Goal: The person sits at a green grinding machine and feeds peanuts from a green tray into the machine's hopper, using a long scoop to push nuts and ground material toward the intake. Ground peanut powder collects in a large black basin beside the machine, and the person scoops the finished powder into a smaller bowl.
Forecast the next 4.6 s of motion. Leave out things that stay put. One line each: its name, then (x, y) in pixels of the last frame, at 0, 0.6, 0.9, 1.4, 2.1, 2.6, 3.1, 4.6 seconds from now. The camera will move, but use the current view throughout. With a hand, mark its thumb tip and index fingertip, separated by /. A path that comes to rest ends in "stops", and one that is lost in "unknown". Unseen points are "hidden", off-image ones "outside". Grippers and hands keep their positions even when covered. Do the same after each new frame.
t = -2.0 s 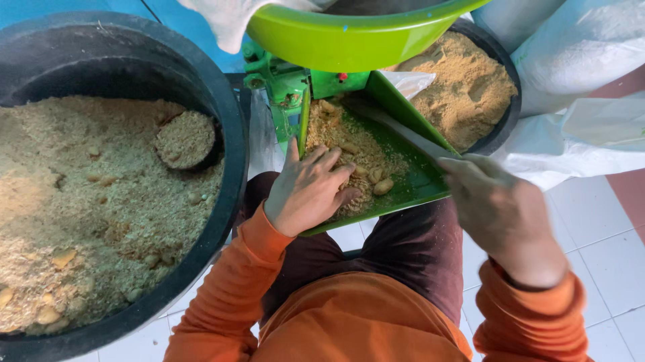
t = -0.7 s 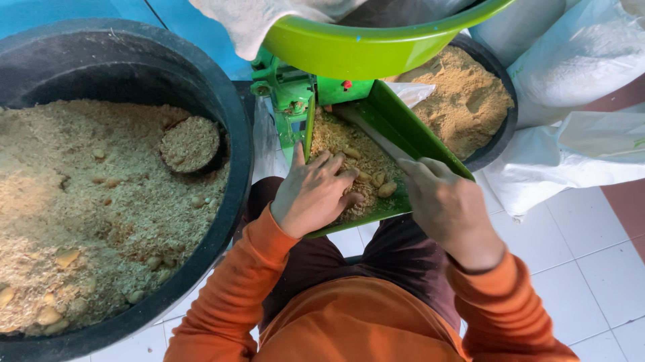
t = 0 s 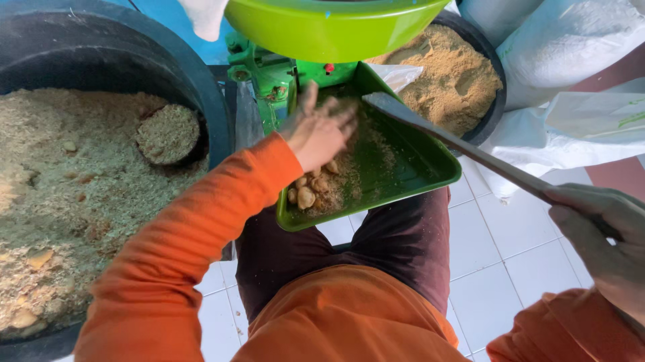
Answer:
long wooden spatula: (482, 158) (406, 139) (414, 139) (473, 178) (413, 134) (435, 156) (423, 135) (441, 158)
left hand: (332, 154)/(344, 133) (304, 191)/(302, 193) (307, 187)/(304, 192) (328, 132)/(322, 122) (311, 152)/(314, 142) (334, 132)/(328, 123) (321, 161)/(317, 166) (325, 154)/(325, 141)
right hand: (554, 213)/(554, 195) (420, 168)/(418, 151) (427, 166)/(425, 149) (524, 217)/(522, 195) (430, 160)/(428, 144) (457, 189)/(457, 171) (457, 171)/(458, 155) (474, 189)/(472, 167)

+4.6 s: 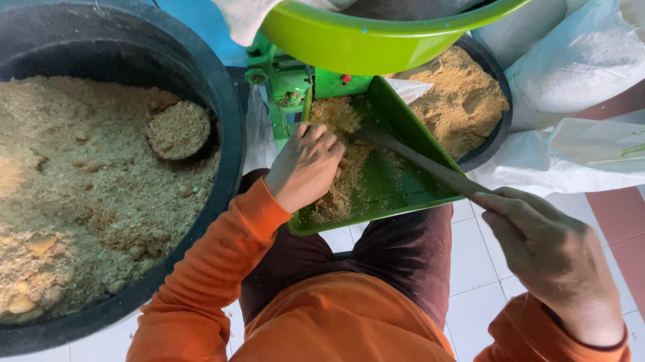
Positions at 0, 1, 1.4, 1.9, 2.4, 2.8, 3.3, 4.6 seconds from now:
long wooden spatula: (448, 178) (407, 150) (429, 161) (458, 165) (442, 164) (463, 173) (340, 89) (321, 80)
left hand: (332, 164)/(333, 151) (331, 167)/(330, 163) (333, 171)/(339, 162) (332, 176)/(340, 169) (328, 174)/(326, 169) (366, 195)/(376, 149) (344, 117)/(340, 108) (330, 98)/(328, 88)
right hand: (479, 211)/(478, 189) (417, 174)/(417, 155) (447, 192)/(448, 177) (508, 213)/(507, 194) (472, 201)/(470, 182) (476, 194)/(521, 172) (343, 204)/(326, 208) (363, 199)/(335, 195)

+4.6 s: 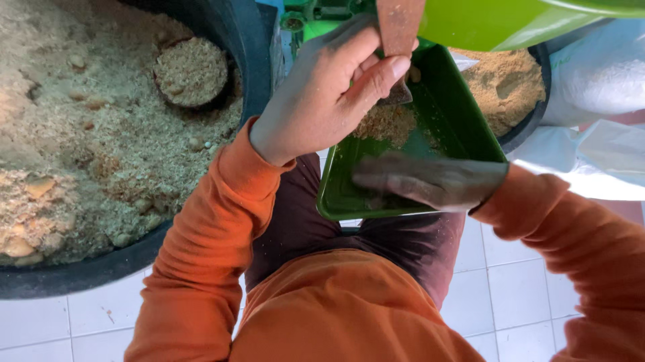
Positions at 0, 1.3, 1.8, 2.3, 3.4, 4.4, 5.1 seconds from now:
long wooden spatula: (397, 45) (382, 66) (360, 86) (338, 108) (536, 187) (498, 145) (496, 149)
left hand: (405, 70)/(403, 56) (392, 98)/(397, 80) (381, 110)/(386, 91) (364, 125)/(363, 117) (436, 172)/(456, 125) (360, 135)/(364, 120) (361, 138)/(368, 118)
right hand: (399, 186)/(365, 175) (421, 164)/(399, 145) (418, 185)/(414, 159) (422, 110)/(425, 97) (577, 227)/outside (529, 184)/(566, 198) (531, 183)/(572, 199)

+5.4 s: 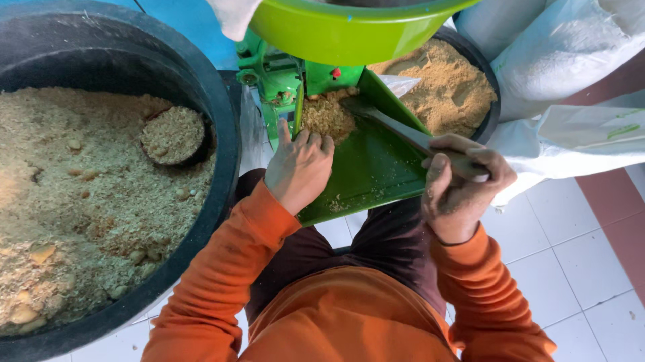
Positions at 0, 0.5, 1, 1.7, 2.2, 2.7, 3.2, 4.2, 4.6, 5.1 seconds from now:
long wooden spatula: (415, 138) (421, 145) (447, 161) (450, 154) (452, 156) (403, 144) (394, 134) (399, 147) (385, 153) (382, 143)
right hand: (445, 161)/(478, 161) (436, 165)/(469, 163) (493, 186)/(527, 185) (496, 173)/(526, 176) (504, 188)/(538, 189) (423, 169)/(441, 168) (411, 158)/(426, 153) (421, 176)/(436, 171) (400, 183)/(414, 181) (395, 173)/(407, 166)

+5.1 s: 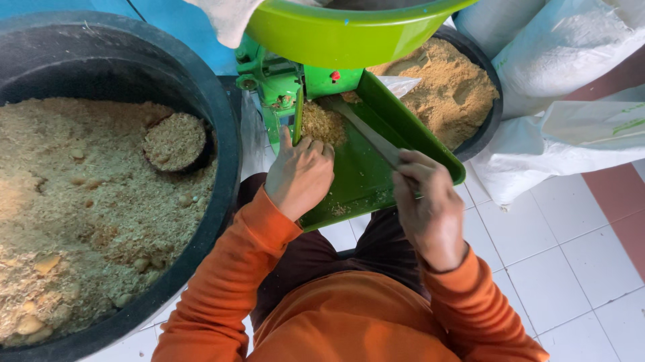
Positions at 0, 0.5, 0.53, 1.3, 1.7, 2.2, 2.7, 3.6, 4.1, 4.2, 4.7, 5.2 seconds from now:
long wooden spatula: (383, 146) (402, 147) (398, 144) (383, 171) (372, 156) (426, 166) (385, 165) (427, 151) (445, 177) (439, 195) (376, 175) (392, 149)
left hand: (324, 164)/(324, 150) (324, 162)/(320, 164) (323, 162)/(320, 163) (306, 144)/(300, 114) (309, 147)/(303, 123) (305, 147)/(303, 114) (300, 144)/(292, 104) (319, 155)/(322, 132) (308, 151)/(310, 121) (307, 149)/(310, 119) (303, 146)/(307, 113) (314, 152)/(318, 133)
right hand: (397, 176)/(409, 169) (423, 181)/(435, 175) (417, 178)/(429, 172) (406, 197)/(425, 193) (390, 191)/(403, 187) (476, 204)/(499, 204) (407, 193)/(422, 190) (448, 177)/(465, 176) (502, 214)/(535, 214) (482, 221)/(513, 219) (394, 204)/(407, 201) (415, 182)/(427, 180)

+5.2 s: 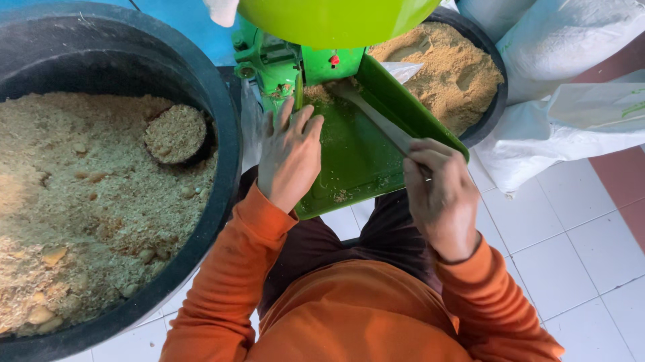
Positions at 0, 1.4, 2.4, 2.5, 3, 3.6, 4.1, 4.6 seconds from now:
long wooden spatula: (393, 132) (389, 124) (386, 116) (387, 117) (385, 139) (402, 121) (386, 120) (388, 119)
left hand: (314, 138)/(318, 119) (331, 158)/(333, 146) (329, 163)/(337, 148) (330, 163)/(337, 149) (336, 167)/(333, 167) (335, 165)/(333, 164) (335, 162)/(335, 161) (335, 164)/(336, 160)
right hand: (417, 165)/(429, 161) (411, 157)/(423, 150) (401, 144)/(411, 135) (401, 144)/(410, 136) (413, 169)/(426, 163) (429, 152)/(443, 146) (394, 148)/(403, 137) (405, 144)/(416, 139)

